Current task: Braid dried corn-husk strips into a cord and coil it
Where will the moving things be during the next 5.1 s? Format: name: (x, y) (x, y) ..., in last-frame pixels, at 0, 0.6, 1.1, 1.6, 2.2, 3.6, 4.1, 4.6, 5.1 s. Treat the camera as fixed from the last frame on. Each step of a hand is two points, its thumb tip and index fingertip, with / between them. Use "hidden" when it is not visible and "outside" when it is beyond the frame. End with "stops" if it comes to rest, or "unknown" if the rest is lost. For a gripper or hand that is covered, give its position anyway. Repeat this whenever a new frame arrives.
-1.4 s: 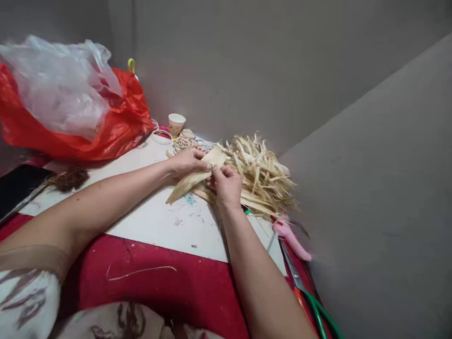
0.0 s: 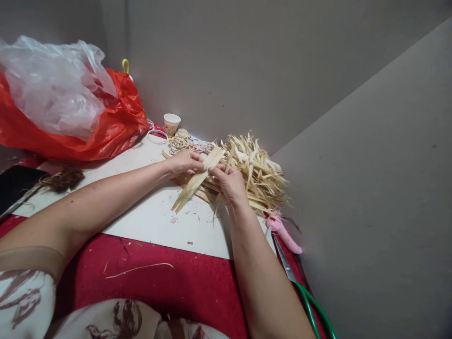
dried corn husk: (198, 178) (199, 177) (202, 166) (192, 161) (203, 177) (193, 150) (206, 166) (204, 175) (209, 156)
thin corn husk strips: hidden hidden hidden (295, 162) (224, 171) (335, 178) (227, 166) (226, 164) (287, 171)
left hand: (207, 171)/(203, 169) (207, 170)/(204, 170) (208, 157)/(203, 155) (198, 152)/(192, 149) (209, 171)/(207, 165) (197, 149)/(190, 146) (210, 165)/(207, 162) (206, 172)/(205, 168) (204, 156)/(201, 152)
right hand: (208, 168)/(214, 173) (209, 168)/(217, 175) (222, 165)/(227, 167) (286, 149)/(289, 146) (210, 167)/(220, 170) (340, 169)/(340, 174) (203, 163)/(209, 164) (205, 167)/(215, 171) unknown

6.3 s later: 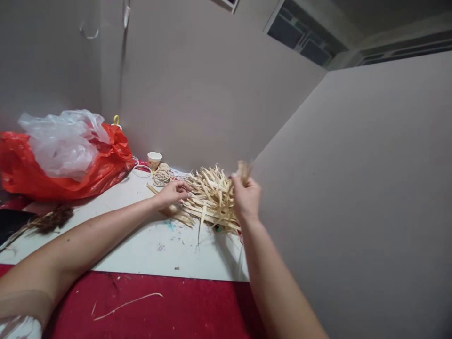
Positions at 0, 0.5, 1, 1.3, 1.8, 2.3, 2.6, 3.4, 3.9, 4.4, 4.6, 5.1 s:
narrow dried corn husk: hidden hidden (155, 196) (154, 193) (186, 187) (182, 191) (180, 193) (179, 195) (187, 187) (177, 187) (182, 192) (185, 192)
left hand: (192, 197)/(190, 194) (175, 197)/(173, 200) (156, 165)/(158, 168) (154, 166)/(156, 167) (184, 189)/(187, 192) (182, 189)/(185, 187) (186, 189)/(184, 189) (182, 193)/(180, 194) (183, 186)/(179, 188) (182, 183)/(178, 184) (186, 188)/(180, 188) (189, 193)/(183, 194)
right hand: (232, 174)/(232, 181) (188, 199)/(187, 195) (160, 200)/(162, 204) (162, 202)/(162, 204) (189, 187)/(191, 185) (186, 187)/(188, 189) (183, 189)/(186, 192) (183, 192)/(185, 195) (194, 190)/(197, 194) (223, 182)/(227, 186) (185, 187)/(190, 193) (188, 195)/(191, 197)

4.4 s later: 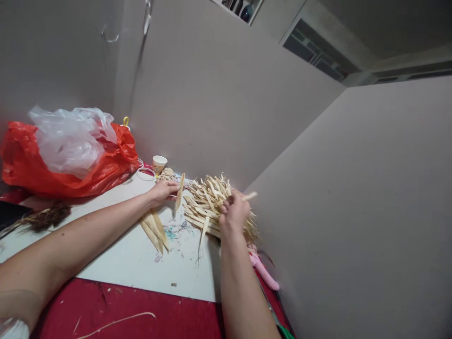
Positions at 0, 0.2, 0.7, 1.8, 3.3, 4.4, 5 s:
narrow dried corn husk: (180, 193) (185, 199) (189, 199) (244, 165) hidden hidden hidden
dried corn husk: (160, 229) (160, 229) (160, 229) (160, 229) (185, 190) (188, 207) (181, 203)
left hand: (186, 189)/(182, 190) (190, 195)/(184, 194) (192, 200)/(186, 200) (180, 185)/(176, 188) (186, 187)/(182, 190) (189, 198)/(185, 203) (187, 199)/(182, 198)
right hand: (230, 191)/(234, 196) (189, 194)/(193, 200) (191, 202)/(194, 205) (243, 177)/(243, 180) (182, 197)/(183, 199) unknown

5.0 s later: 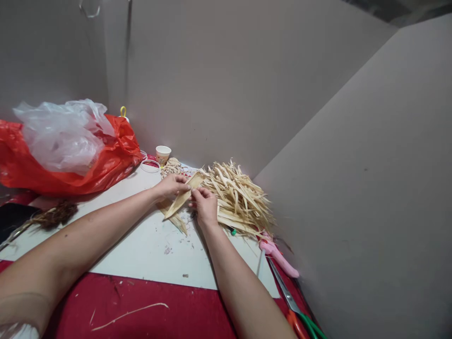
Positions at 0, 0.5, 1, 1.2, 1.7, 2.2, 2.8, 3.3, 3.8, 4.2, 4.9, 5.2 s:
dried corn husk: (184, 195) (184, 197) (185, 181) (173, 166) (187, 191) (186, 198) (177, 169) (191, 184) (194, 198) (199, 182) (185, 178) (193, 183)
left hand: (193, 189)/(187, 189) (192, 191)/(188, 191) (189, 175)/(184, 175) (180, 171)/(175, 170) (197, 182)/(192, 183) (197, 189)/(192, 189) (182, 172)/(178, 171) (194, 182)/(189, 180) (197, 191)/(193, 191) (195, 180)/(191, 180) (188, 175)/(181, 176) (197, 184)/(190, 184)
right hand: (191, 188)/(193, 191) (191, 189)/(193, 192) (206, 187)/(208, 189) (237, 184)/(238, 185) (200, 179)/(204, 185) (194, 186)/(200, 193) (261, 185)/(265, 188) (206, 182)/(214, 187) (196, 187)/(203, 193) (209, 184)/(216, 191) (272, 172)/(277, 173) (194, 188)/(198, 190)

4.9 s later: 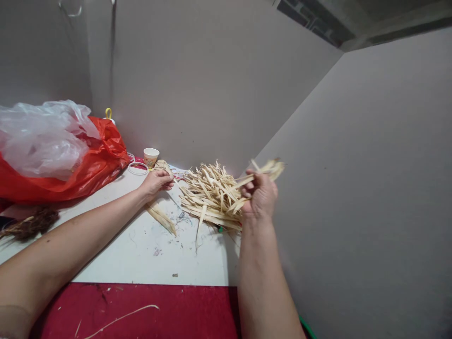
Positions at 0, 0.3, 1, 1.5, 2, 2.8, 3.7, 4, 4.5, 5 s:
dried corn husk: (173, 180) (181, 185) hidden hidden hidden hidden hidden hidden hidden hidden
wide dried corn husk: (162, 218) (162, 218) (162, 218) (163, 203) (174, 190) (179, 192) (177, 197) (176, 197) (178, 198) (175, 192)
left hand: (176, 178)/(170, 179) (184, 186)/(178, 186) (163, 170)/(163, 172) (156, 166)/(157, 167) (179, 180)/(176, 183) (179, 182)/(177, 178) (185, 187)/(181, 191) (182, 186)/(178, 191) (189, 189)/(184, 197) (180, 179)/(178, 184)
right hand: (251, 173)/(255, 174) (182, 190)/(186, 192) (190, 188)/(191, 185) (166, 203)/(168, 204) (174, 191)/(175, 194) (183, 187)/(185, 188) (179, 189)/(180, 192) (181, 187)/(183, 190) (182, 186)/(185, 190) (186, 188)/(188, 189)

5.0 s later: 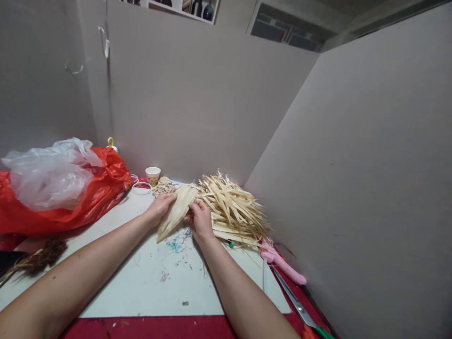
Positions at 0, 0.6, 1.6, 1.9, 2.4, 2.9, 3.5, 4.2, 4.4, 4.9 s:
wide dried corn husk: (177, 210) (173, 215) (162, 199) (168, 204) (177, 212) (178, 214) (183, 208) (170, 204) (173, 210) (178, 218)
left hand: (182, 195)/(181, 201) (185, 206)/(184, 202) (168, 190)/(166, 187) (176, 192)/(175, 192) (186, 206)/(186, 204) (186, 208)/(184, 205) (187, 203)/(184, 203) (178, 196)/(179, 193) (182, 201)/(182, 197) (182, 210)/(181, 209)
right hand: (189, 204)/(191, 205) (183, 204)/(185, 209) (240, 190)/(244, 195) (198, 191)/(205, 198) (184, 205)/(190, 211) (186, 208)/(190, 213) (198, 203)/(202, 208) (259, 177)/(261, 175) (218, 187)/(215, 184) (182, 209)/(185, 212)

